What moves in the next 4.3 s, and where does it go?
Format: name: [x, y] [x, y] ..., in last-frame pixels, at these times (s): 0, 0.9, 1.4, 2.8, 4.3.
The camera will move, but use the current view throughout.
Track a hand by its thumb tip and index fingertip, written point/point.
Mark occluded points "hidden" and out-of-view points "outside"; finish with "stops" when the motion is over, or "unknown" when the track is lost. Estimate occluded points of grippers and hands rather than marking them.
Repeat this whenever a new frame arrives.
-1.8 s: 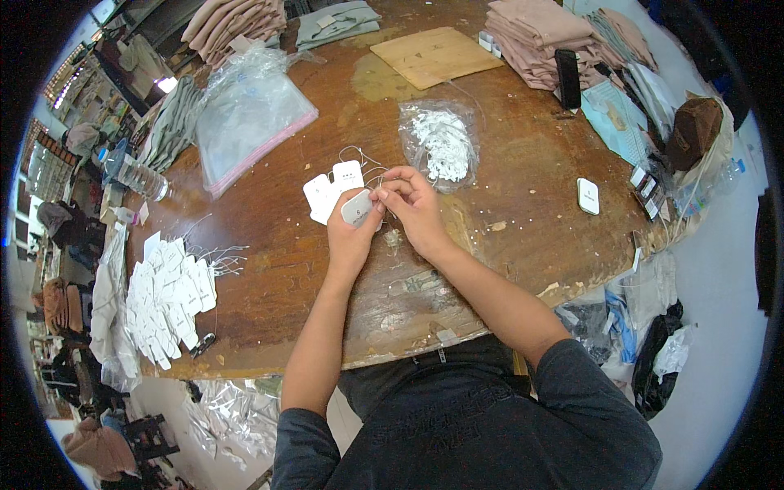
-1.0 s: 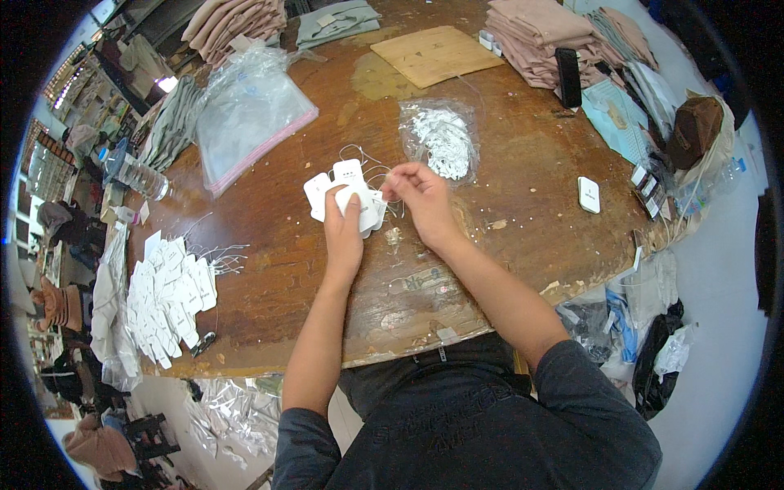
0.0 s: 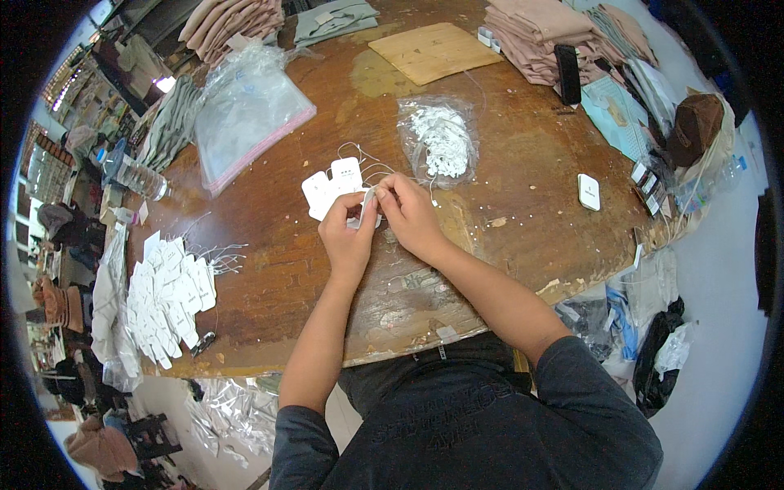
stack of white hang tags: [588, 191] [588, 191] [583, 182] [372, 203] [370, 205]
white string fastener: hidden hidden hidden [417, 199] [424, 182]
left hand: [372, 201]/[364, 198] [369, 202]/[368, 192] [363, 198]/[352, 183] [376, 206]/[370, 170] [371, 196]/[375, 188]
right hand: [380, 190]/[383, 191] [429, 145]/[433, 157] [569, 187]/[589, 181] [429, 199]/[424, 192] [428, 185]/[441, 194]

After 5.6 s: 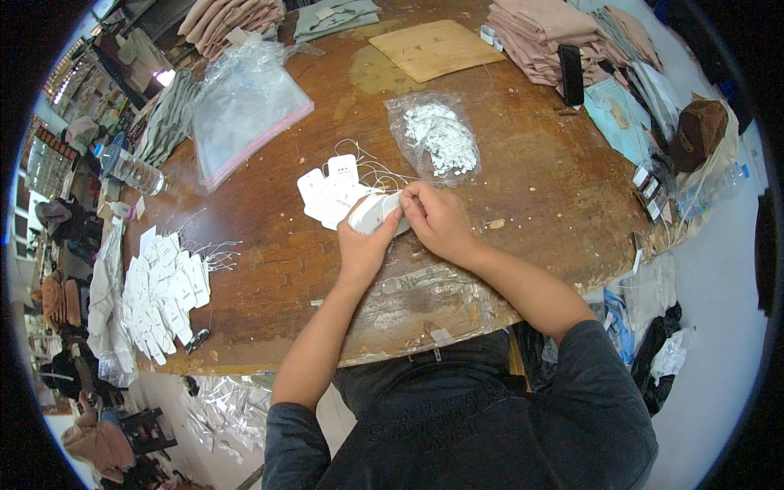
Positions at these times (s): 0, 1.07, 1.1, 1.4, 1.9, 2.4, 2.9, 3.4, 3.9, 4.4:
stack of white hang tags: [371, 213] [350, 211] [338, 207] [309, 197] [347, 204] [362, 208] [370, 213] [333, 205] [314, 205] [350, 209]
clear bag of white string fasteners: [435, 137] [435, 137] [435, 137] [430, 128] [432, 131] [440, 129] [440, 129] [440, 129] [440, 129] [436, 118]
white string fastener: [403, 194] [420, 173] [418, 171] hidden hidden hidden hidden hidden hidden hidden
left hand: [398, 211]/[389, 200] [371, 211]/[365, 196] [360, 207]/[351, 193] [325, 192]/[314, 185] [358, 197]/[351, 187] [382, 206]/[380, 198] [387, 207]/[388, 192] [341, 191]/[337, 171] [324, 190]/[319, 169] [369, 206]/[367, 182]
right hand: [404, 200]/[407, 198] [442, 160]/[448, 167] [444, 158]/[451, 162] [450, 164]/[446, 156] [438, 171]/[436, 166] [417, 183]/[420, 175] [401, 200]/[389, 177] [428, 169]/[432, 172] [435, 166]/[437, 162] [464, 143]/[469, 126]

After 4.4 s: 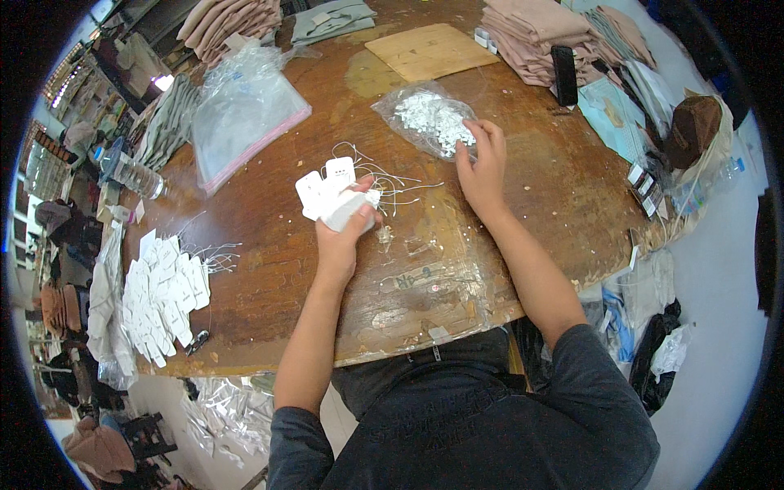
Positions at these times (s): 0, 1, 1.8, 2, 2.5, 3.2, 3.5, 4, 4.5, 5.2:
stack of white hang tags: [348, 209] [365, 211] [367, 212] [371, 213] [380, 223] [357, 212] [347, 203] [363, 214] [379, 219] [386, 227]
white string fastener: [463, 149] [393, 192] [395, 192] [398, 193] [396, 194] [416, 176] hidden hidden hidden hidden
white string fastener: hidden hidden hidden hidden hidden hidden hidden hidden [431, 172] [406, 191]
left hand: [366, 206]/[364, 184] [374, 202]/[370, 197] [387, 208]/[381, 198] [390, 210]/[383, 200] [391, 218]/[387, 201] [375, 212]/[368, 197] [355, 205]/[351, 190] [360, 222]/[361, 199] [378, 224]/[378, 203] [392, 231]/[393, 211]
right hand: [459, 144]/[463, 127] [397, 197]/[396, 193] [397, 202]/[399, 199] [401, 200]/[402, 197] [397, 200]/[394, 199] [440, 150]/[443, 170] [467, 142]/[470, 142] [424, 180]/[425, 171] [451, 178]/[454, 174] [413, 194]/[407, 187]

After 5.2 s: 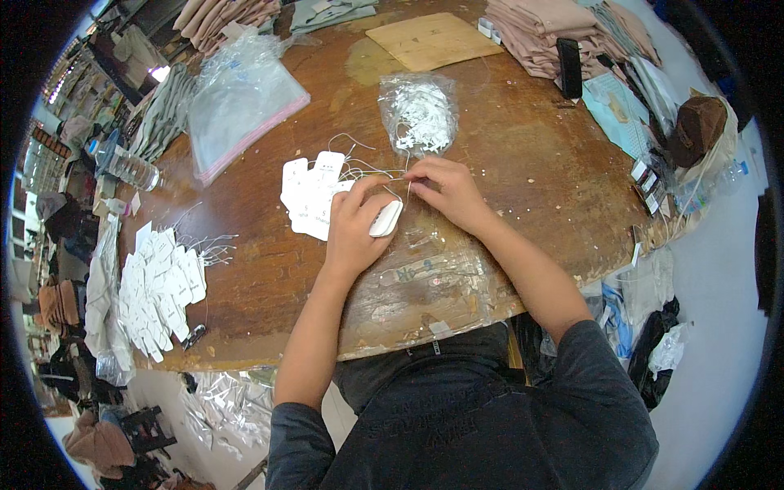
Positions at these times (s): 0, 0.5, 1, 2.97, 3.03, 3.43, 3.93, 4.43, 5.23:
stack of white hang tags: [386, 218] [359, 197] [373, 205] [315, 195] [308, 194] [307, 191] [374, 212] [356, 200] [368, 201]
white string fastener: [407, 181] [412, 177] [401, 188] [405, 163] [399, 167] hidden hidden hidden hidden
white string fastener: hidden hidden hidden hidden hidden [427, 150] [401, 199] [414, 173] [404, 182]
left hand: [392, 223]/[394, 202] [370, 192]/[366, 188] [387, 198]/[379, 191] [343, 203]/[337, 187] [324, 195]/[318, 180] [318, 185]/[305, 175] [390, 211]/[392, 198] [364, 189]/[372, 190] [382, 198]/[374, 189]
right hand: [415, 184]/[409, 177] [427, 167]/[423, 171] [400, 192]/[402, 191] [445, 146]/[448, 154] [444, 148]/[447, 151] [434, 169]/[426, 160] [404, 198]/[393, 192] [424, 160]/[426, 164] [406, 185]/[404, 193]

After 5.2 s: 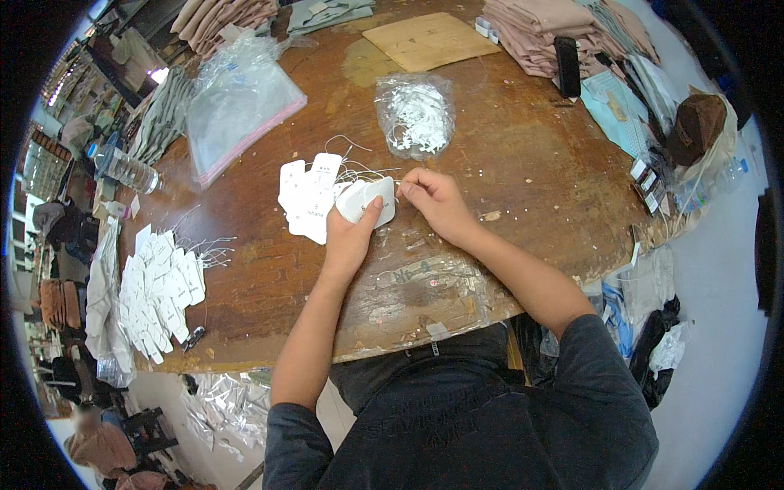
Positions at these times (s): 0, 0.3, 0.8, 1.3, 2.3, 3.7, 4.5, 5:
stack of white hang tags: [365, 202] [365, 203] [370, 213] [396, 224] [340, 200] [366, 209] [366, 206] [385, 213]
white string fastener: hidden hidden hidden hidden [416, 150] [387, 185] [392, 184] [399, 185]
left hand: [378, 199]/[371, 190] [383, 201]/[374, 191] [385, 211]/[381, 197] [395, 227]/[404, 213] [351, 194]/[342, 187] [371, 195]/[366, 190] [386, 200]/[377, 191] [392, 214]/[393, 195]
right hand: [402, 186]/[400, 194] [398, 193]/[399, 196] [400, 197]/[396, 194] [398, 188]/[408, 202] [427, 155]/[421, 146] [390, 184]/[387, 184] [395, 188]/[399, 185] [397, 188]/[394, 191]

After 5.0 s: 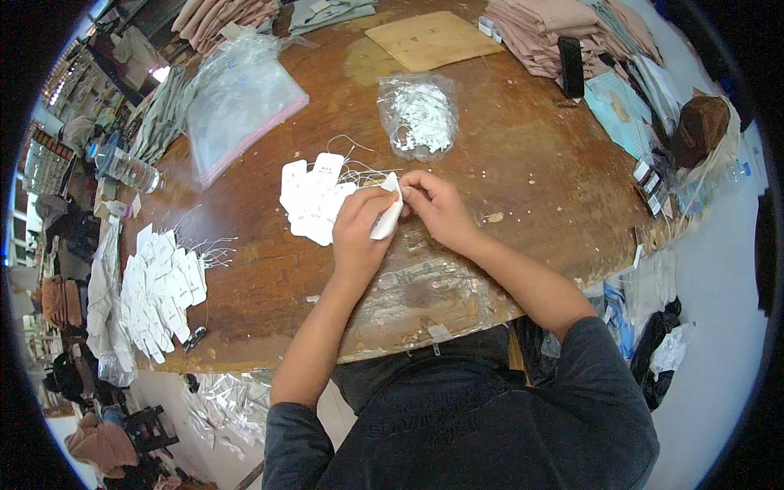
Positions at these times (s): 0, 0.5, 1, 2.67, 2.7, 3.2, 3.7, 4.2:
stack of white hang tags: [387, 214] [394, 222] [303, 192] [350, 206] [355, 206] [371, 203] [369, 205] [387, 207]
white string fastener: [402, 186] [422, 178] [393, 181] hidden hidden hidden hidden hidden
white string fastener: hidden hidden [428, 149] [416, 187] [416, 187] [398, 185] [396, 187] [404, 188]
left hand: [395, 215]/[396, 196] [399, 216]/[398, 203] [317, 184]/[303, 180] [344, 189]/[347, 184] [349, 190]/[352, 186] [381, 196]/[380, 186] [388, 200]/[383, 193] [389, 213]/[390, 196]
right hand: [399, 189]/[397, 192] [425, 157]/[430, 180] [437, 159]/[431, 151] [427, 173]/[437, 187] [422, 179]/[436, 192] [400, 189]/[399, 189] stops

